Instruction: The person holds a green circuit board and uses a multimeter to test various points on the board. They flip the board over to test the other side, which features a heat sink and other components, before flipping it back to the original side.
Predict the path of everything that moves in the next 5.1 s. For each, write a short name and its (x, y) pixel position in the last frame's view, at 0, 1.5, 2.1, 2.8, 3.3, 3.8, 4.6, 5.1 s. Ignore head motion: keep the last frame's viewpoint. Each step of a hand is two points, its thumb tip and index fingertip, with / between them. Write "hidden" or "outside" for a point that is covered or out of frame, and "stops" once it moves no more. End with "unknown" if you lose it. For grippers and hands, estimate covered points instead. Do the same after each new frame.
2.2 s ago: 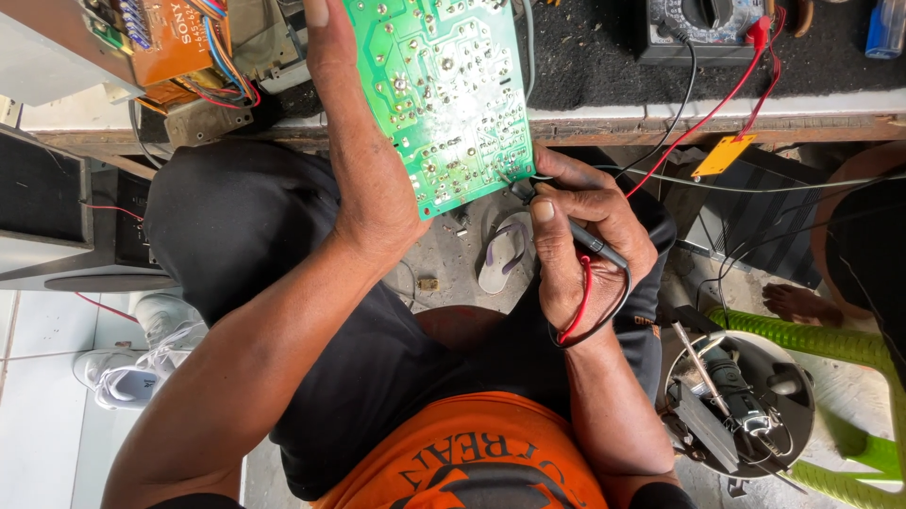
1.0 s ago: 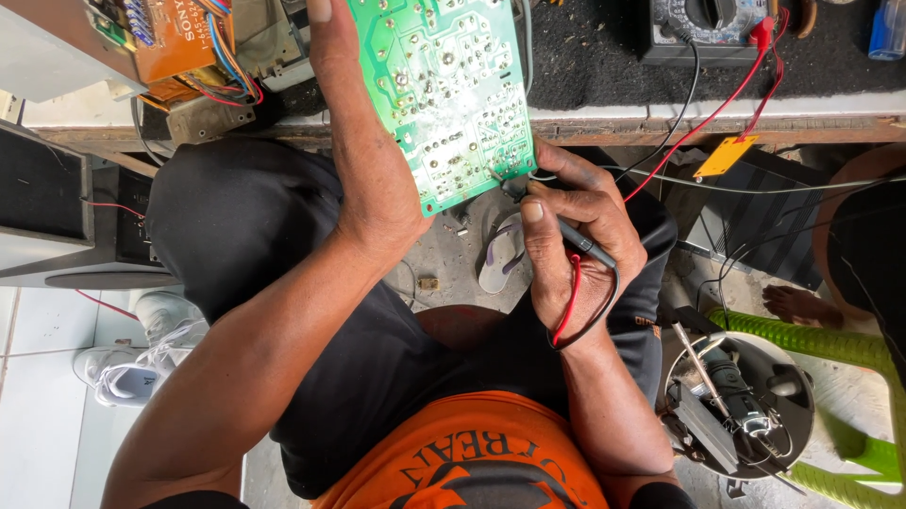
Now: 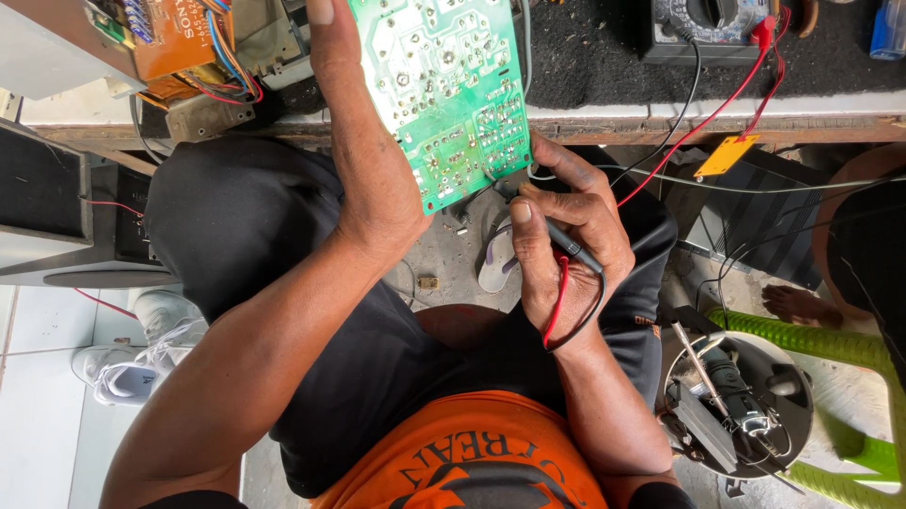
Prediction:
green and cream circuit board: (443, 82) (440, 82) (442, 83) (442, 84) (435, 80) (436, 80) (430, 81) (419, 78)
black and red multimeter probes: (549, 230) (538, 230) (542, 232) (531, 234) (521, 241) (525, 236) (520, 240) (524, 251)
left hand: (313, 22)/outside (316, 14)/outside (318, 13)/outside (320, 13)/outside (313, 18)/outside (319, 18)/outside (317, 13)/outside (286, 19)/outside
right hand: (522, 206)/(522, 202) (513, 207)/(512, 196) (518, 210)/(515, 205) (503, 214)/(504, 206) (489, 220)/(490, 211) (496, 216)/(498, 207) (489, 223)/(490, 209) (503, 232)/(502, 222)

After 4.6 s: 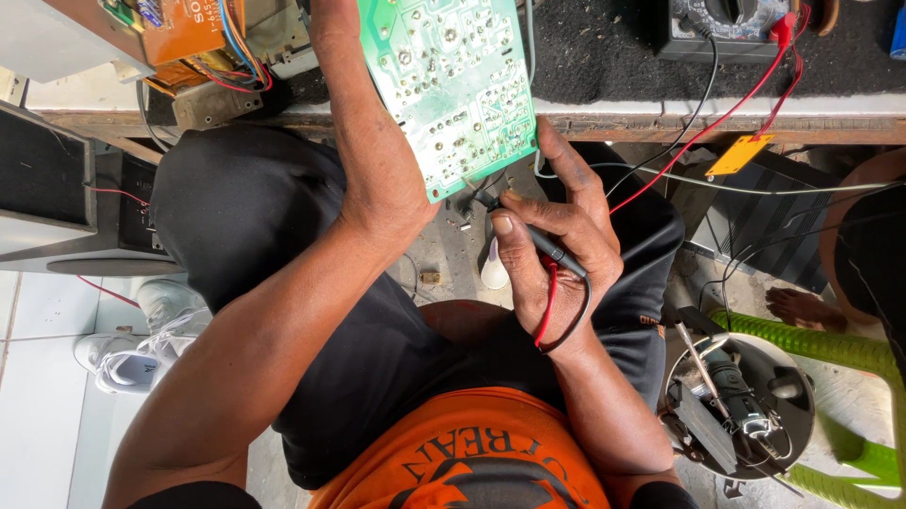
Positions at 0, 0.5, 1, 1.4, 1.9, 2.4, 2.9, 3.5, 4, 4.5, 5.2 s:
green and cream circuit board: (447, 71) (436, 68) (441, 69) (455, 76) (477, 76) (474, 80) (475, 78) stops
black and red multimeter probes: (532, 236) (536, 247) (528, 254) (528, 240) (549, 236) (551, 238) (556, 237) stops
left hand: outside (303, 2)/outside (302, 11)/outside (329, 32)/outside (351, 36)/outside (338, 41)/(391, 6) (336, 53)/outside (346, 46)/(401, 1) (345, 41)/outside (343, 45)/outside (344, 48)/outside
right hand: (501, 218)/(503, 204) (516, 227)/(515, 217) (497, 214)/(496, 193) (482, 215)/(486, 202) (503, 207)/(513, 199) (505, 206)/(518, 199) (511, 203)/(523, 193) (519, 200)/(530, 191) stops

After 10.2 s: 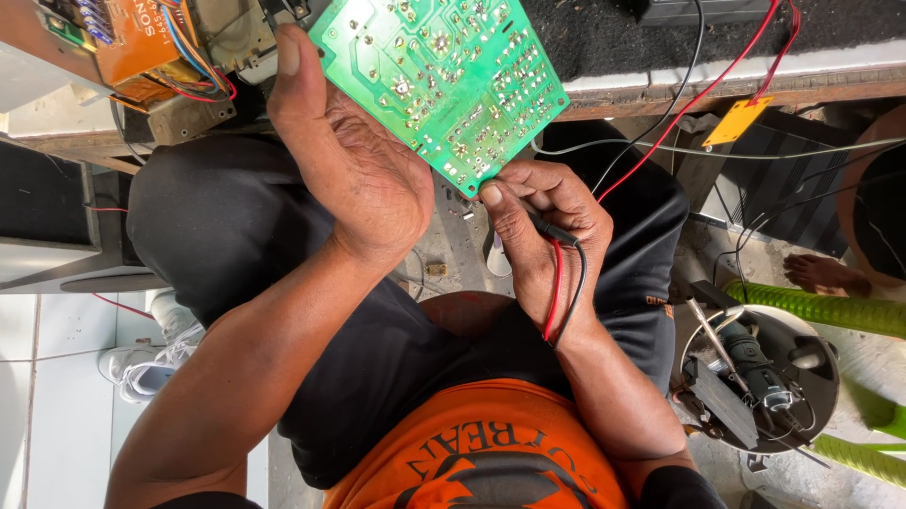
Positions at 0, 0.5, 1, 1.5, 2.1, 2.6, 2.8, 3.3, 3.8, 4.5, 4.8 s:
green and cream circuit board: (439, 75) (439, 75) (438, 72) (438, 72) (438, 73) (439, 74) (439, 73) (434, 57) (494, 49) (533, 22) (529, 27)
black and red multimeter probes: (539, 223) (539, 223) (539, 221) (539, 221) (538, 222) (536, 222) (536, 221) (523, 218) (533, 235) (549, 206) (555, 211)
left hand: (283, 47)/outside (284, 49)/outside (282, 44)/outside (285, 46)/outside (282, 43)/outside (287, 43)/outside (289, 43)/outside (304, 34)/outside (447, 50)/(453, 6) outside (429, 8)/outside
right hand: (489, 192)/(500, 182) (490, 192)/(501, 181) (490, 191)/(501, 181) (488, 190)/(498, 183) (486, 192)/(498, 185) (486, 193)/(498, 185) (486, 193)/(498, 185) (442, 227)/(517, 151) (512, 185)/(528, 151) (547, 169)/(541, 170) (552, 175)/(548, 182)

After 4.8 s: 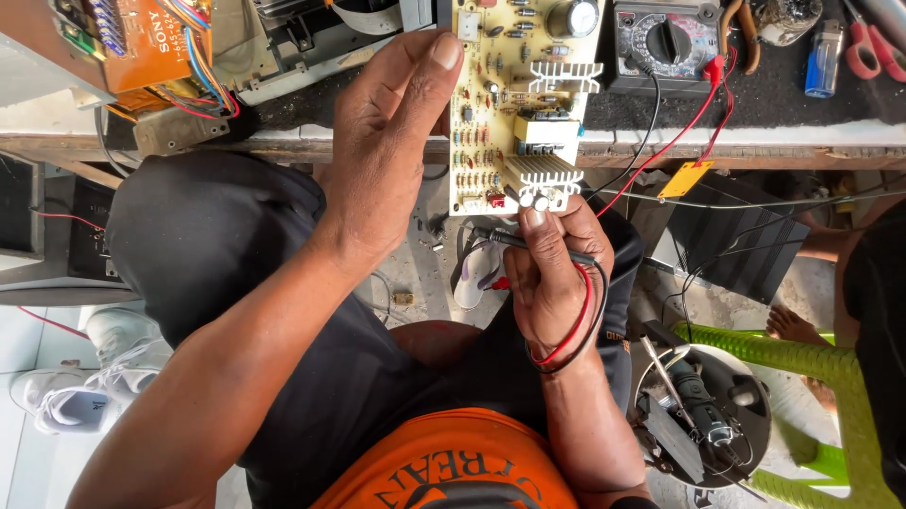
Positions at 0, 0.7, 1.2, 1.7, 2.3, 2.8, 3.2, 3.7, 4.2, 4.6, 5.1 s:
green and cream circuit board: (524, 88) (520, 86) (491, 59) (475, 49) (500, 51) (505, 59) (432, 92) (392, 105) (377, 106) (367, 106) (374, 116)
black and red multimeter probes: (535, 246) (552, 241) (660, 280) (779, 323) (559, 223) (569, 228) (525, 242) (505, 254) (521, 238) (549, 235) (521, 244)
left hand: (446, 65)/(466, 46) (464, 72)/(459, 68) (417, 36)/(419, 41) (401, 38)/(400, 23) (424, 59)/(422, 41) (429, 78)/(419, 9) (363, 88)/(357, 43) (313, 19)/(431, 22) (307, 27)/(410, 19) (285, 25)/(400, 21) (311, 39)/(404, 38)
right hand: (534, 213)/(530, 219) (547, 203)/(532, 198) unknown

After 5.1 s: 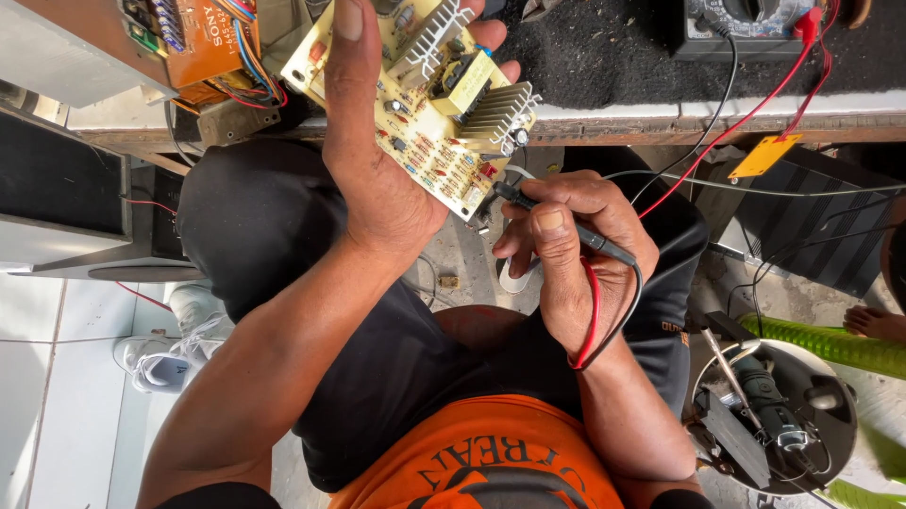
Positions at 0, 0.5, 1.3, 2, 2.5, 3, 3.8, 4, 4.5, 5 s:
black and red multimeter probes: (569, 229) (554, 239) (556, 246) (545, 247) (562, 246) (564, 240) (550, 253) (549, 254) stops
left hand: (348, 17)/(444, 10) (348, 26)/(463, 13) (343, 30)/(461, 16) (337, 30)/(456, 13) (337, 26)/(467, 16) (335, 28)/(471, 13) (320, 33)/(460, 13) (326, 36)/(466, 15) (338, 36)/(477, 19) (338, 33)/(470, 18)
right hand: (552, 211)/(536, 199) (530, 211)/(524, 217) (532, 221)/(522, 226) (521, 222)/(516, 224) (540, 241)/(531, 220) (513, 231)/(541, 218) (514, 232)/(517, 220) (512, 235)/(517, 223) (505, 232)/(515, 220) (499, 232)/(511, 218)

